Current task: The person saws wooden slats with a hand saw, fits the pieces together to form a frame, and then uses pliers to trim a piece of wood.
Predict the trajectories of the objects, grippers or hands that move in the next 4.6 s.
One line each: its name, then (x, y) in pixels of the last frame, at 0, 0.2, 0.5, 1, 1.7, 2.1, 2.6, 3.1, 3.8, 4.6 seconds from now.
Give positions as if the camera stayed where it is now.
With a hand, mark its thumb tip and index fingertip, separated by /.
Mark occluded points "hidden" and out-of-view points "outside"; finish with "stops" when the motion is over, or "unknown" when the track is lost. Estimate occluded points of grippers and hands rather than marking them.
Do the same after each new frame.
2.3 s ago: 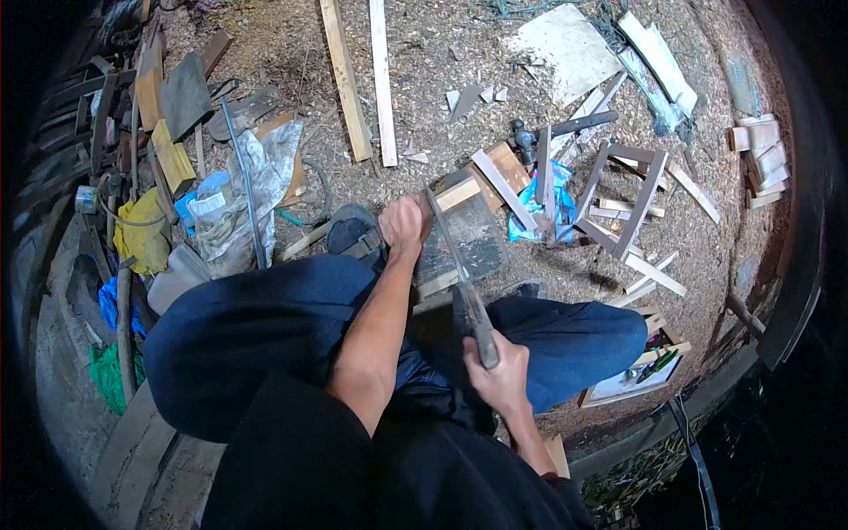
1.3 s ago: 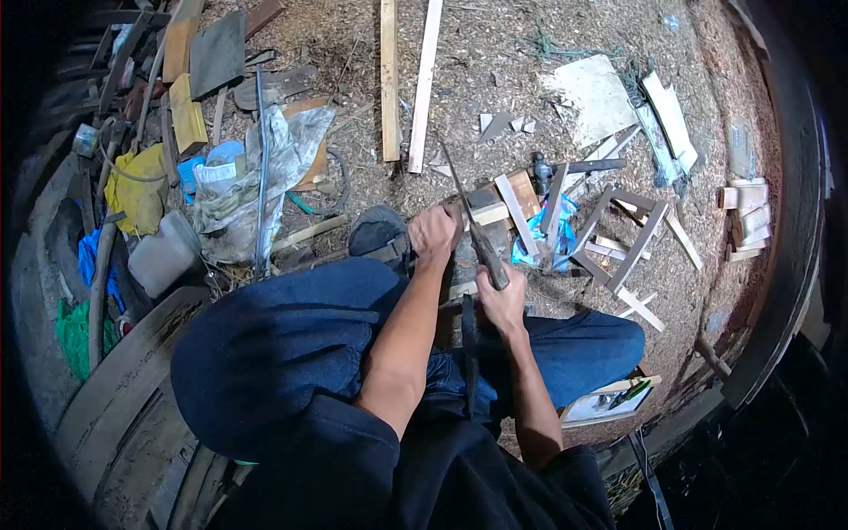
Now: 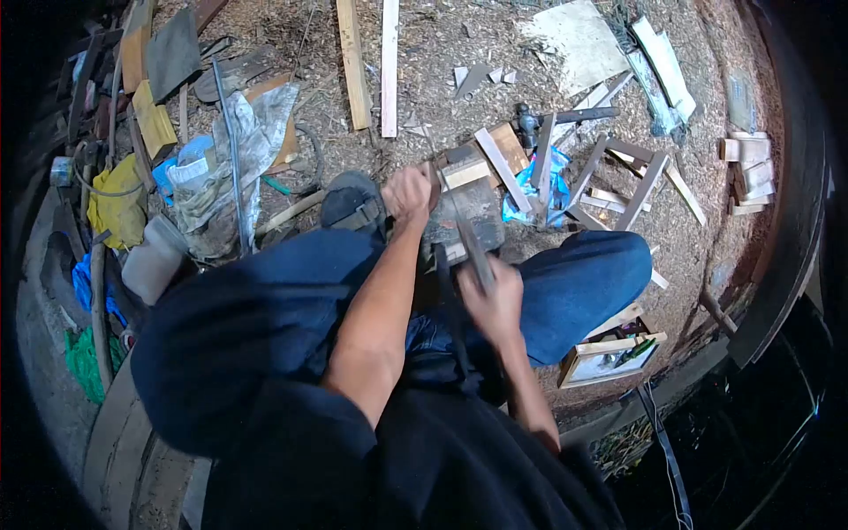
hand saw: (460, 223) (461, 206) (460, 213) (449, 224) (461, 205) (478, 259) (482, 258) (522, 285) (501, 255) (478, 241)
short pale wooden slat: (457, 178) (455, 176) (456, 177) (457, 180) (454, 175) (449, 169) (453, 179) (451, 184) (444, 201) (436, 186)
left hand: (422, 162)/(414, 179) (425, 161)/(414, 180) (421, 166)/(410, 184) (419, 166)/(411, 186) (421, 161)/(411, 180) (418, 159)/(405, 173) (421, 160)/(409, 174) (438, 185)/(420, 170) (431, 209)/(428, 192) (423, 199)/(420, 189)
right hand: (464, 267)/(470, 265) (479, 245)/(486, 252) (468, 253)/(476, 258) (435, 267)/(443, 276) (468, 256)/(478, 262) (482, 316)/(484, 316) (482, 309)/(486, 319) (519, 356)/(523, 360) (505, 305)/(514, 312) (487, 286)/(495, 293)

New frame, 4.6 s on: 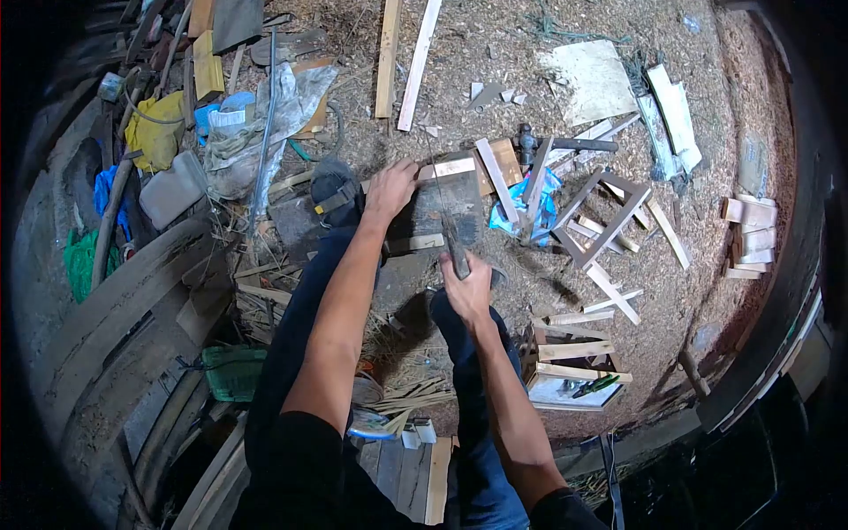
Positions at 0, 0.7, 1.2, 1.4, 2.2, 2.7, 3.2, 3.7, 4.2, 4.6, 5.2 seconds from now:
hand saw: (445, 217) (441, 200) (435, 174) (435, 160) (435, 199) (429, 195) (434, 193) (430, 183) (434, 161) (430, 161) (426, 157)
short pale wooden slat: (427, 172) (430, 160) (440, 160) (444, 160) (442, 166) (445, 166) (445, 165) (446, 165) (454, 164) (447, 166) (444, 155)
left hand: (414, 181)/(413, 172) (413, 140)/(404, 155) (416, 143)/(406, 156) (422, 146)/(408, 162) (421, 136)/(406, 149) (422, 149)/(408, 161) (422, 151)/(410, 162) (423, 151)/(409, 163) (425, 151)/(411, 162) (424, 148)/(411, 158) (419, 138)/(408, 154)
right hand: (444, 256)/(452, 267) (437, 237)/(444, 249) (429, 209)/(436, 222) (430, 182)/(436, 190) (424, 240)/(431, 254) (414, 232)/(425, 244) (430, 231)/(436, 243) (424, 213)/(432, 221) (436, 182)/(444, 192) (417, 190)/(424, 198) (420, 194)/(428, 200)

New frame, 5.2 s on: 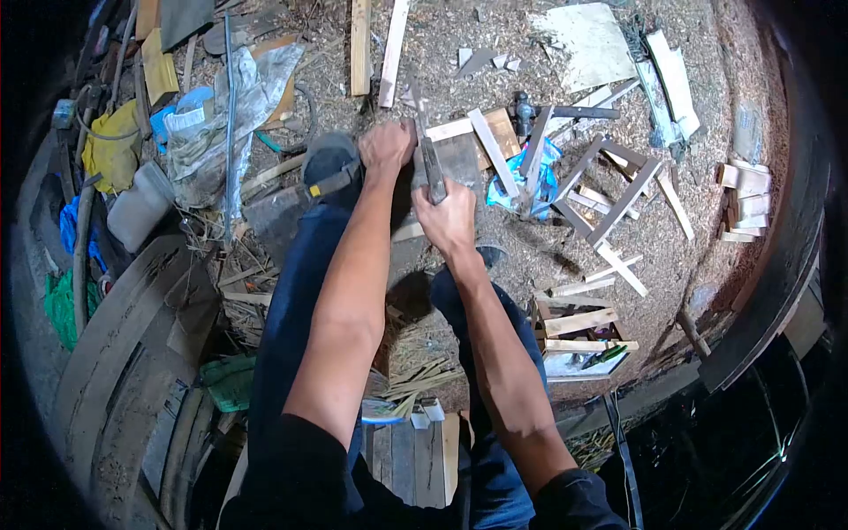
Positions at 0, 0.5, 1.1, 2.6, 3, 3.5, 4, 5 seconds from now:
hand saw: (424, 140) (430, 134) (475, 149) (509, 166) (511, 171) (510, 178) (508, 171) (565, 241)
short pale wooden slat: (437, 132) (438, 135) (433, 149) (494, 158) (490, 159) (492, 167) (492, 166) (483, 164)
left hand: (407, 116)/(396, 134) (408, 116)/(400, 136) (444, 112)/(429, 133) (466, 131)/(458, 128) (458, 122)/(451, 129) (465, 131)/(460, 131) stops
right hand: (421, 185)/(430, 191) (416, 186)/(426, 193) (467, 209)/(476, 217) (501, 215)/(499, 214) (506, 214)/(506, 219) (501, 218)/(502, 226) (500, 214)/(498, 221) (560, 302)/(559, 307)

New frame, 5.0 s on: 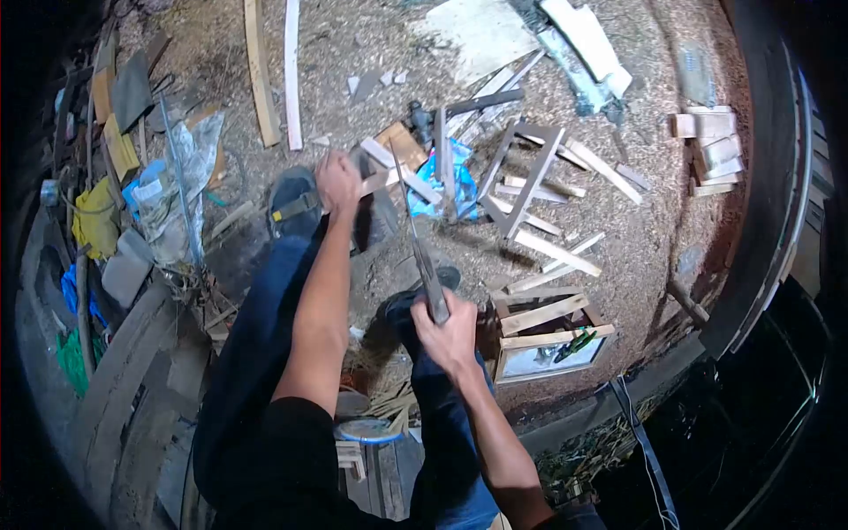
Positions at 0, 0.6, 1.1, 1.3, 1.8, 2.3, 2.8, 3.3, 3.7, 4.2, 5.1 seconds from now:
hand saw: (416, 241) (377, 242) (367, 230) (366, 225) (357, 225) (363, 211) (363, 208) (362, 208) (374, 205) (376, 199) (369, 204)
right hand: (419, 302)/(427, 307) (382, 297)/(391, 302) (369, 284)/(378, 294) (369, 279)/(379, 289) (350, 277)/(366, 284) (364, 254)/(378, 263) (362, 256)/(375, 266) (357, 259)/(366, 267) (375, 252)/(386, 258) (380, 248)/(389, 254) (368, 256)/(375, 261)

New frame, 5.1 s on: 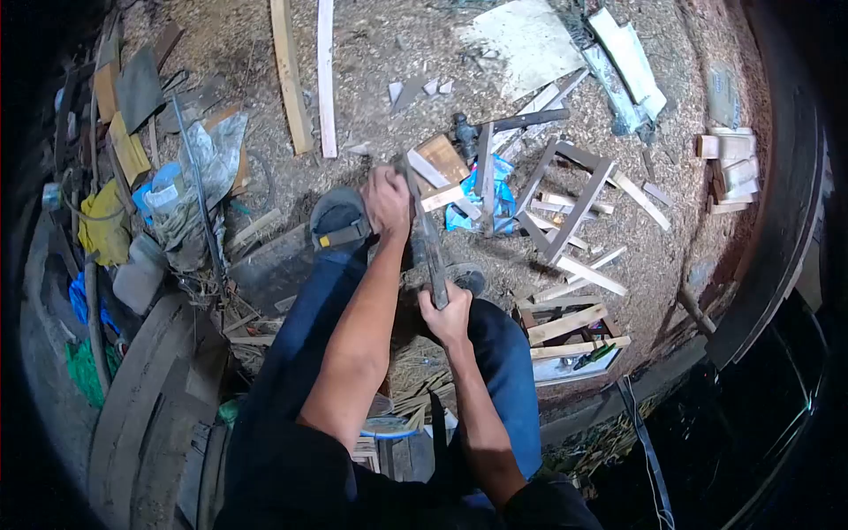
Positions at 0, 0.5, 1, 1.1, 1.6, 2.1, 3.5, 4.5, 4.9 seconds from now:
hand saw: (425, 232) (429, 247) (439, 258) (438, 256) (438, 252) (487, 296) (462, 274) (449, 276) (451, 280)
short pale wooden slat: (432, 200) (434, 213) (436, 214) (437, 216) (438, 216) (428, 216) (407, 237) (424, 225) (428, 230)
left hand: (390, 171)/(391, 168) (395, 180)/(398, 178) (397, 184)/(397, 182) (397, 186)/(397, 184) (398, 186)/(400, 180) (402, 193)/(400, 184) (422, 235)/(417, 223) (402, 206)/(398, 211) (412, 222)/(404, 221)
right hand: (426, 286)/(431, 291) (425, 283)/(430, 287) (438, 292)/(444, 297) (433, 287)/(438, 292) (433, 278)/(442, 288) (479, 347)/(483, 348) (463, 310)/(466, 312) (451, 304)/(452, 302) (453, 307)/(455, 305)

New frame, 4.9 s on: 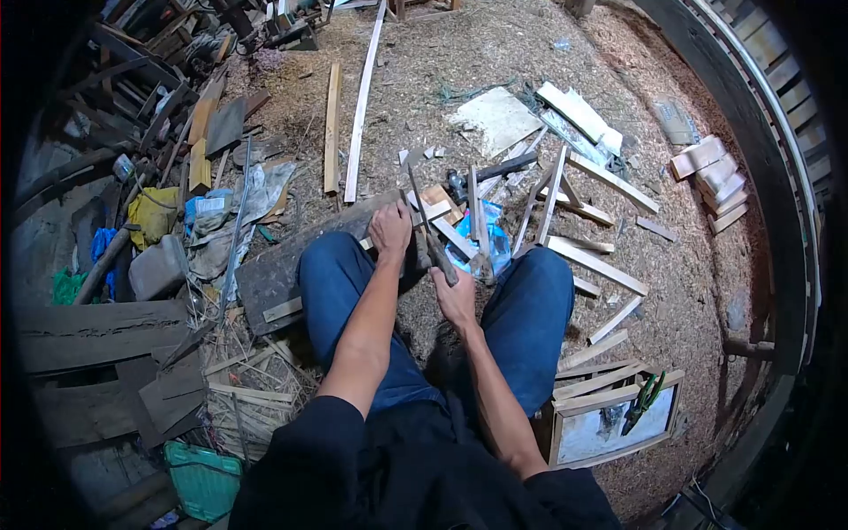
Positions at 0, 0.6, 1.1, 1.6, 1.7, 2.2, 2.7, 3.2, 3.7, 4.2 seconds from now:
hand saw: (429, 233) (428, 244) (428, 250) (419, 245) (420, 245) (422, 252) (424, 252) (429, 258) (435, 265) (433, 269)
short pale wooden slat: (416, 220) (413, 232) (411, 233) (423, 228) (425, 228) (420, 215) (418, 213) (420, 220) (430, 226) (431, 231)
left hand: (400, 201)/(396, 213) (402, 193)/(393, 184) (402, 199)/(395, 186) (398, 201)/(384, 185) (396, 202)/(384, 186) (393, 200)/(383, 191) (394, 209)/(391, 204) (396, 235)/(400, 225) (406, 221)/(405, 216) (389, 205)/(377, 196)
right hand: (433, 269)/(438, 281) (432, 280)/(439, 292) (428, 282)/(436, 294) (424, 284)/(432, 296) (425, 284)/(432, 294) (426, 288)/(431, 295) (430, 286)/(437, 293) (434, 293)/(443, 300) (443, 301)/(451, 313) (436, 308)/(442, 319)

